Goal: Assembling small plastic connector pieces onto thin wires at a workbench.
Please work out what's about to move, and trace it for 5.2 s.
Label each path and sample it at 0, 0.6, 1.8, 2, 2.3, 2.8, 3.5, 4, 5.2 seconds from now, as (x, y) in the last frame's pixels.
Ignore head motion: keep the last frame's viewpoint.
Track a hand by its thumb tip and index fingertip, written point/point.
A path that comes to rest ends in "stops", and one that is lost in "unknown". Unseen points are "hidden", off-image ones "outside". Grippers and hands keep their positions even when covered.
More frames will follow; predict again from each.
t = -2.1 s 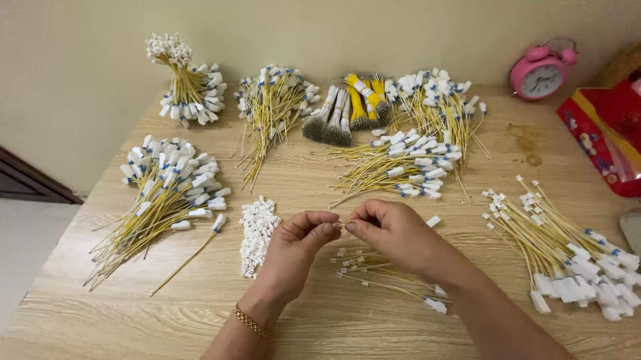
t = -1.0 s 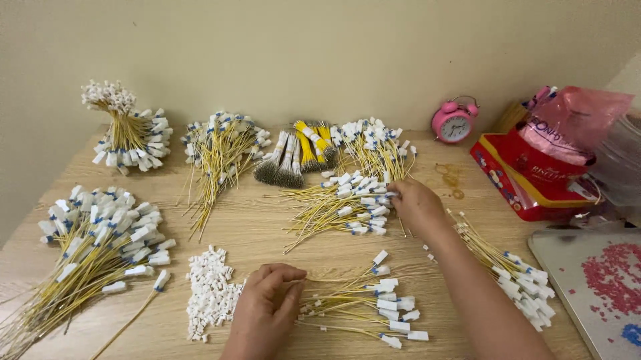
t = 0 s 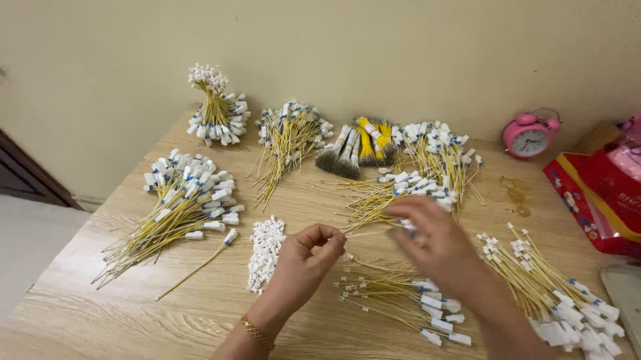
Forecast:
yellow wire with white and blue plug: (375, 233) (341, 237) (343, 245) (344, 241) (345, 244) (341, 239) (352, 231) (351, 232) (348, 243)
left hand: (342, 240)/(346, 248) (339, 246)/(342, 242) (332, 245)/(337, 246) (334, 248)/(338, 244) (334, 246)/(340, 244) (321, 227)/(329, 232) (305, 260)/(300, 250) (295, 237)/(292, 233) (332, 244)/(337, 238)
right hand: (391, 231)/(384, 212) (348, 244)/(342, 241) (349, 252)/(345, 249) (352, 245)/(347, 247) (351, 248)/(348, 251) (348, 246)/(346, 246) (359, 239)/(356, 240) (359, 239)/(356, 240) (357, 248)/(353, 254)

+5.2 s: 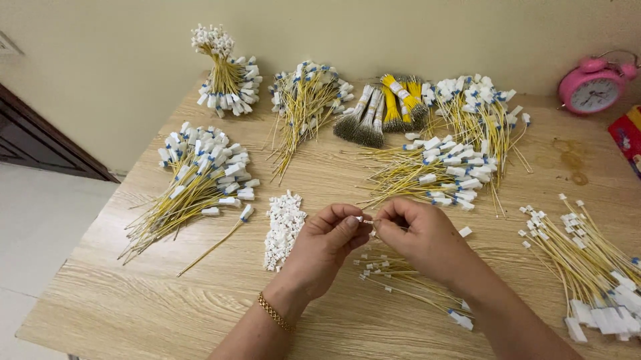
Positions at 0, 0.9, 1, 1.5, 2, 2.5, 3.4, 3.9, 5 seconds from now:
yellow wire with white and blue plug: (372, 222) (384, 226) (383, 227) (414, 244) (416, 242) (415, 243) hidden hidden hidden
yellow wire with white and blue plug: hidden hidden hidden hidden hidden (403, 159) (388, 224) (363, 223) (369, 214)
small white plastic connector: (360, 218) (367, 226) (369, 227) (377, 232) (376, 233) (375, 232) hidden hidden hidden
left hand: (354, 222)/(360, 216) (362, 230)/(366, 223) (365, 231)/(370, 225) (370, 246)/(375, 245) (369, 242)/(375, 232) (367, 226)/(359, 200) (362, 228)/(366, 231) (355, 232)/(360, 228) (302, 207)/(304, 201)
right hand: (382, 227)/(377, 233) (381, 233)/(382, 235) (379, 234)/(380, 237) (474, 193)/(469, 189) (431, 162)/(426, 160) (446, 156)/(442, 149) (382, 226)/(370, 209) (371, 228)/(365, 228) (378, 225)/(371, 224)

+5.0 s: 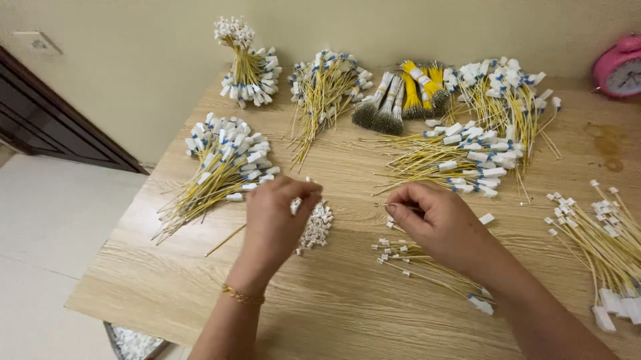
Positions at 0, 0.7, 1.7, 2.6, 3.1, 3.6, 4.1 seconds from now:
yellow wire with white and blue plug: (386, 205) (388, 206) (390, 216) (400, 221) (401, 223) (430, 241) (432, 237)
small white plastic connector: hidden hidden (377, 213) (382, 221) (385, 224) hidden hidden
left hand: (318, 197)/(321, 191) (327, 210)/(334, 202) (381, 221)/(376, 210) (374, 227)/(377, 217) (380, 230)/(383, 221) (390, 236)/(396, 232) (384, 235)/(396, 224)
right hand: (394, 215)/(388, 214) (397, 212)/(389, 215) (395, 225)/(397, 229) (397, 228)/(399, 232) (393, 230)/(396, 235) (442, 225)/(442, 230) (447, 168)/(440, 168)

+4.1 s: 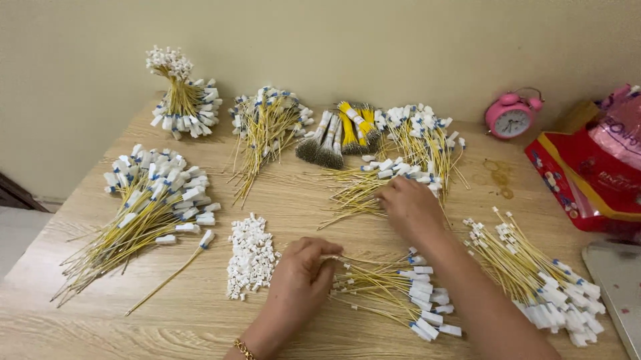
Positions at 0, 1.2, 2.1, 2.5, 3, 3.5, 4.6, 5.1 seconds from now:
yellow wire with white and blue plug: hidden (322, 251) (324, 250) (328, 245) (333, 246) (334, 246) (339, 255) (337, 251)
small white plastic connector: hidden hidden hidden hidden hidden (327, 244) (329, 257) (327, 255)
left hand: (330, 265)/(341, 252) (318, 259)/(321, 254) (310, 253)/(314, 256) (249, 216)/(237, 227) (296, 233)/(299, 230) (319, 252)/(324, 243) (320, 261)/(325, 252) (317, 258)/(323, 246)
right hand: (384, 194)/(378, 195) (328, 257)/(328, 258) (331, 258)/(328, 259) (335, 252)/(330, 253) (340, 251)/(335, 256) (342, 250)/(340, 258) (344, 259)/(345, 264) (344, 258)/(341, 262)

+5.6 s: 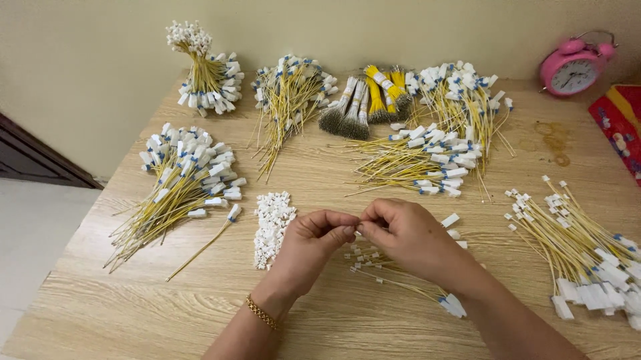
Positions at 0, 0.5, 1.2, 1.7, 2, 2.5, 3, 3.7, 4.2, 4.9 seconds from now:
yellow wire with white and blue plug: (360, 224) (366, 224) (408, 233) hidden hidden hidden hidden hidden hidden hidden
yellow wire with white and blue plug: hidden hidden (385, 184) (386, 221) (395, 214) (349, 210) (351, 211) (342, 214) (356, 212) (357, 216)
small white plastic connector: (356, 224) (359, 224) (368, 222) hidden hidden hidden hidden hidden hidden hidden
left hand: (351, 233)/(355, 225) (354, 228)/(358, 219) (365, 239)/(371, 231) (392, 230)/(396, 206) (357, 224)/(358, 231) (343, 216)/(346, 217) (339, 216)/(344, 212) (336, 218)/(338, 223) (298, 214)/(294, 207) (332, 204)/(339, 191)
right hand: (364, 230)/(364, 236) (368, 232)/(367, 238) (423, 189)/(423, 184) (405, 233)/(390, 212) (437, 221)/(424, 200) (356, 213)/(351, 214) (362, 216)/(358, 221) (349, 222)/(344, 221) (361, 219)/(363, 222) (364, 221)/(364, 230)

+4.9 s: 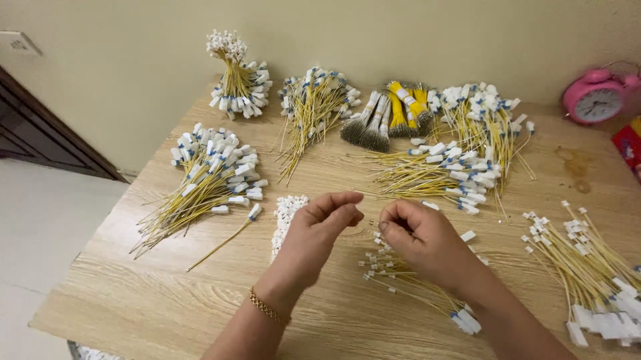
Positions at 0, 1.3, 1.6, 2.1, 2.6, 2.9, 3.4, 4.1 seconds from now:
yellow wire with white and blue plug: (379, 223) (383, 231) (384, 228) (390, 229) (383, 228) (384, 229) (380, 222) hidden
left hand: (355, 209)/(362, 196) (362, 224)/(374, 224) (366, 226)/(375, 226) (365, 227)/(373, 226) (365, 222)/(372, 226) (372, 226)/(377, 226) (371, 226)/(377, 224) (376, 234)/(374, 215)
right hand: (386, 228)/(385, 237) (390, 231)/(389, 240) (391, 233)/(391, 239) (385, 235)/(388, 240) (389, 231)/(386, 236) (390, 226)/(391, 236) (386, 228)/(386, 233) (430, 207)/(436, 206)

